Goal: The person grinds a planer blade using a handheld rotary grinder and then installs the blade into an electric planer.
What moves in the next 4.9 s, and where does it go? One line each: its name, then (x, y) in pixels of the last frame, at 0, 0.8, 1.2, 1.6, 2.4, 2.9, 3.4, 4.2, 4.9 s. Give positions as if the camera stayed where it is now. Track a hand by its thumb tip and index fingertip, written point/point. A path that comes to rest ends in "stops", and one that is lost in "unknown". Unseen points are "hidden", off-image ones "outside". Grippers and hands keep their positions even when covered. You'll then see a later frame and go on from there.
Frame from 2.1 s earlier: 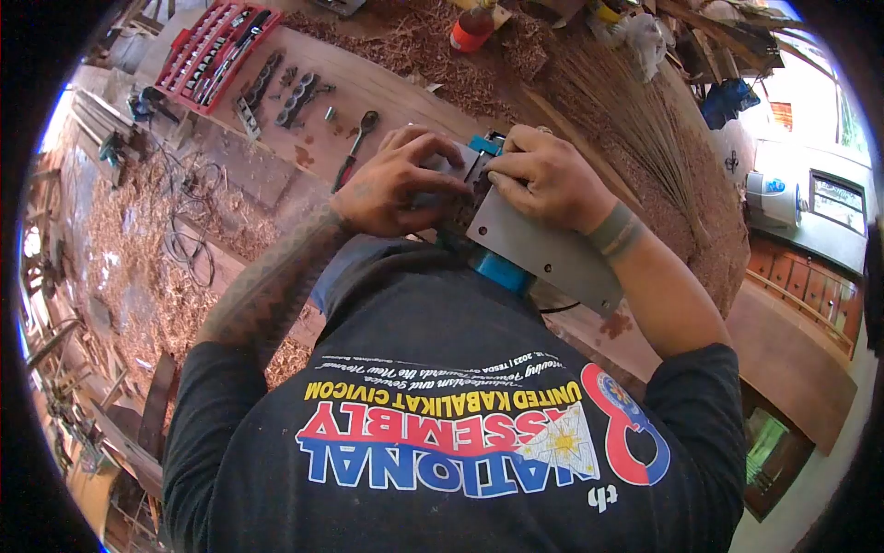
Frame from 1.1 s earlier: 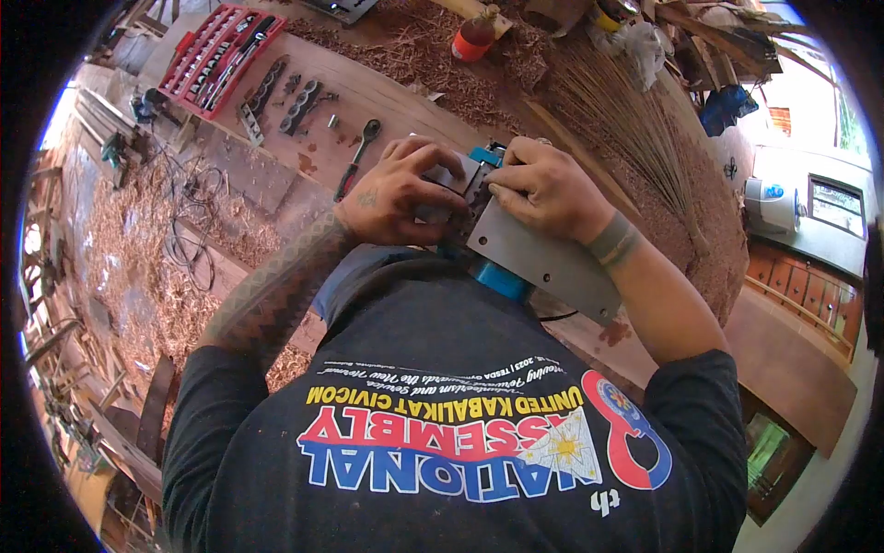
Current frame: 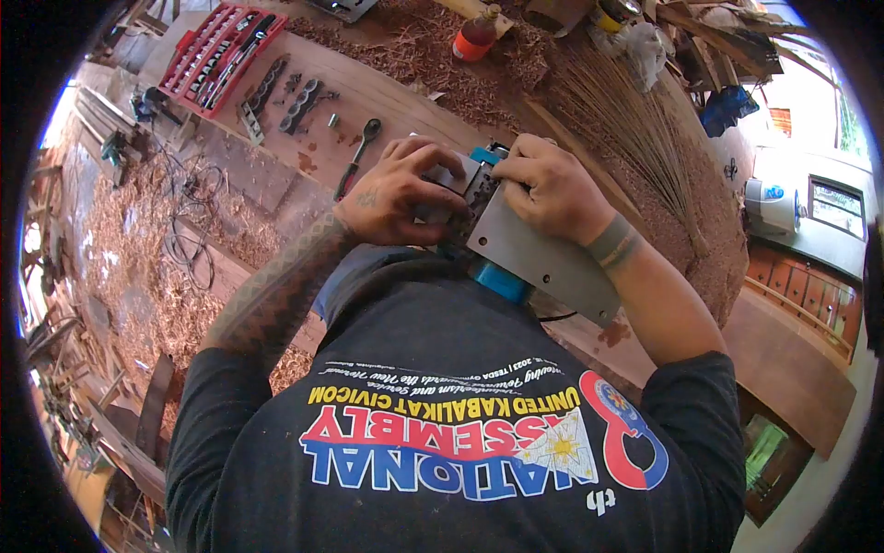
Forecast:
dark metal blade clamp plate with holes: (300, 105) (300, 105) (300, 105) (300, 105) (300, 105) (300, 103) (302, 105) (407, 140) (477, 202)
left hand: (431, 228)/(460, 210) (440, 221)/(459, 187) (371, 144)/(371, 119) (296, 131)/(289, 115) (300, 141)/(295, 123) (287, 128)/(296, 87) (276, 132)/(322, 79) (375, 179)/(430, 91) (448, 237)/(498, 156)
right hand: (510, 185)/(499, 176) (504, 163)/(501, 137) (503, 166)/(501, 130) (504, 164)/(501, 134) (502, 166)/(503, 139) (501, 166)/(503, 140) (503, 171)/(506, 144) (521, 155)/(516, 129) (518, 159)/(513, 133)

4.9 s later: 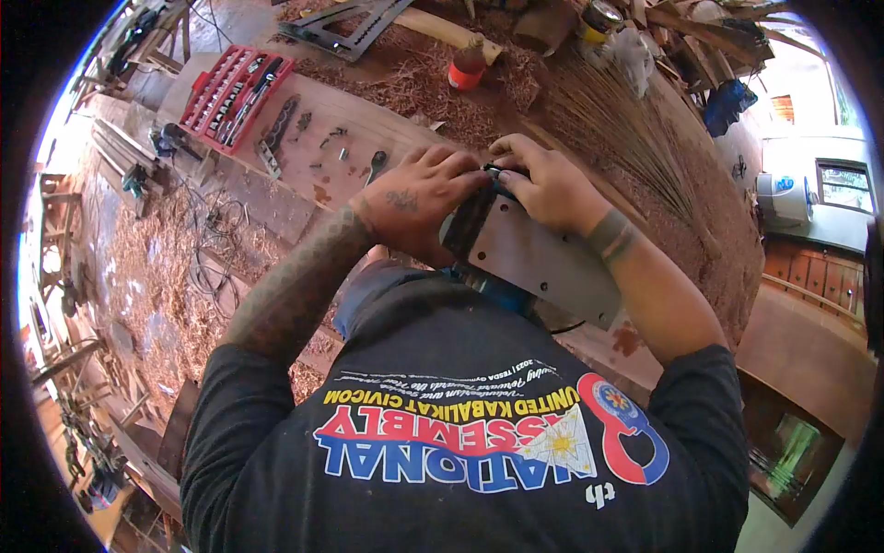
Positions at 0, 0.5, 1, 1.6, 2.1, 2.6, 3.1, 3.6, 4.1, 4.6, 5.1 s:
left hand: (448, 253)/(486, 175) (452, 256)/(498, 179) (456, 257)/(494, 173) (443, 258)/(477, 155) (445, 255)/(475, 159) (436, 285)/(452, 258) (434, 288)/(460, 256) (428, 272)/(443, 232) (448, 258)/(454, 211) (453, 258)/(453, 209) (429, 241)/(435, 216)
right hand: (506, 176)/(500, 152) (511, 208)/(493, 195) (509, 216)/(491, 195) (515, 217)/(494, 199) (512, 205)/(498, 178) (510, 211)/(494, 190) (512, 216)/(491, 194) (510, 215)/(489, 194) (507, 211)/(491, 183) (509, 215)/(490, 190) (510, 213)/(490, 191)

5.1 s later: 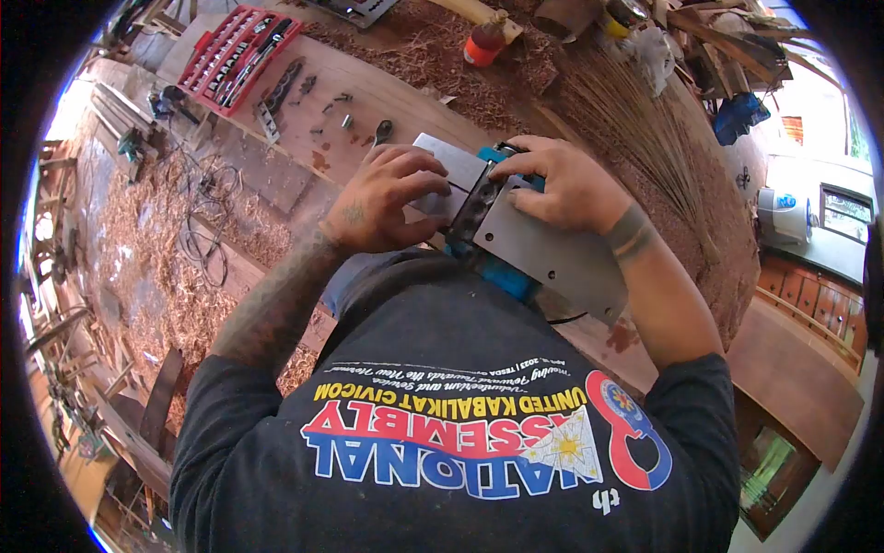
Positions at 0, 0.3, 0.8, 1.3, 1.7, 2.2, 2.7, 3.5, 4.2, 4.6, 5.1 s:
small dark bolt: hidden hidden hidden hidden hidden hidden hidden (335, 94) (400, 63) (513, 128) (504, 164)
left hand: (434, 218)/(443, 192) (440, 235)/(455, 217) (443, 232)/(457, 214) (443, 230)/(458, 195) (443, 228)/(454, 198) (443, 224)/(452, 203) (445, 225)/(450, 203) (330, 93)/(331, 84) (405, 69)/(402, 63) (507, 141)/(509, 102) (483, 175)/(486, 118)
right hand: (522, 196)/(503, 172) (521, 198)/(500, 172) (523, 196)/(502, 172) (523, 199)/(501, 173) (524, 198)/(501, 173) (524, 199)/(501, 173) (523, 196)/(504, 171) (522, 194)/(508, 153) (516, 175)/(506, 127) (522, 142)/(516, 119) (519, 162)/(510, 147)

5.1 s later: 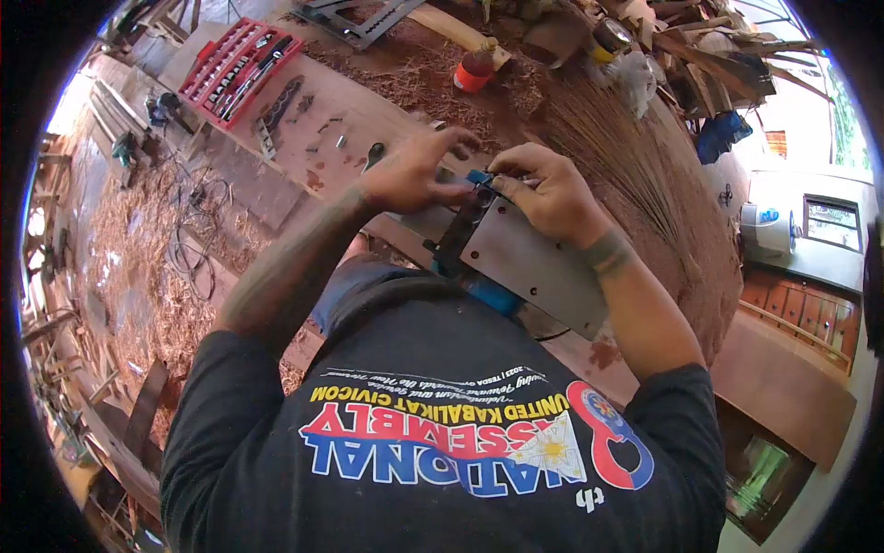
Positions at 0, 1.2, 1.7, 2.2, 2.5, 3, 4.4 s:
left hand: (470, 197)/(473, 143) (463, 224)/(468, 164) (462, 225)/(467, 165) (453, 227)/(469, 212) (455, 229)/(467, 216) stops
right hand: (503, 185)/(495, 170) (488, 203)/(487, 186) (491, 204)/(485, 186) (487, 202)/(483, 187) stops

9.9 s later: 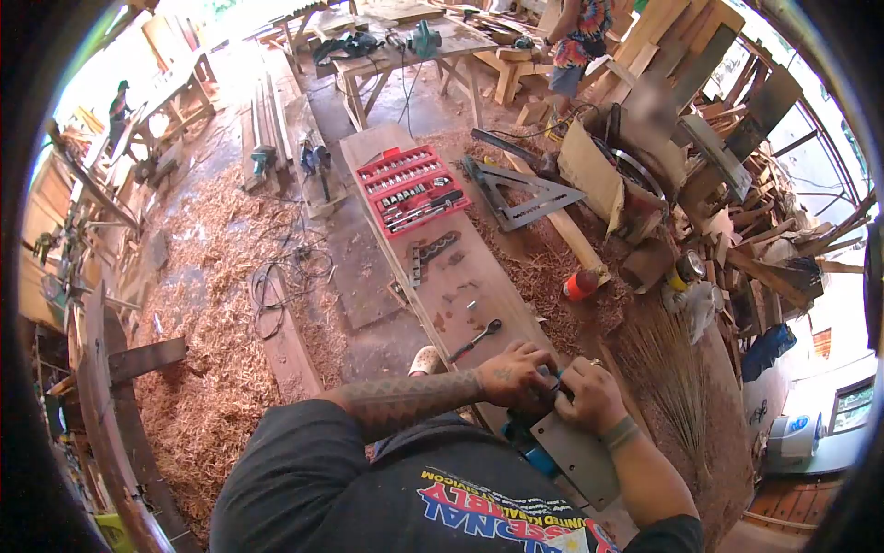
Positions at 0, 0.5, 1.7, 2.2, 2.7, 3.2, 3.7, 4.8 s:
small silver socket: (471, 306) (471, 306) (494, 300) (559, 390) (557, 392) hidden hidden (558, 394)
right hand: (562, 392)/(569, 387) (563, 390)/(569, 385) (498, 305)/(500, 299) (570, 397)/(564, 385) (563, 397)/(573, 394) (562, 392)/(572, 387) (562, 391)/(567, 389) (568, 389)/(572, 388)

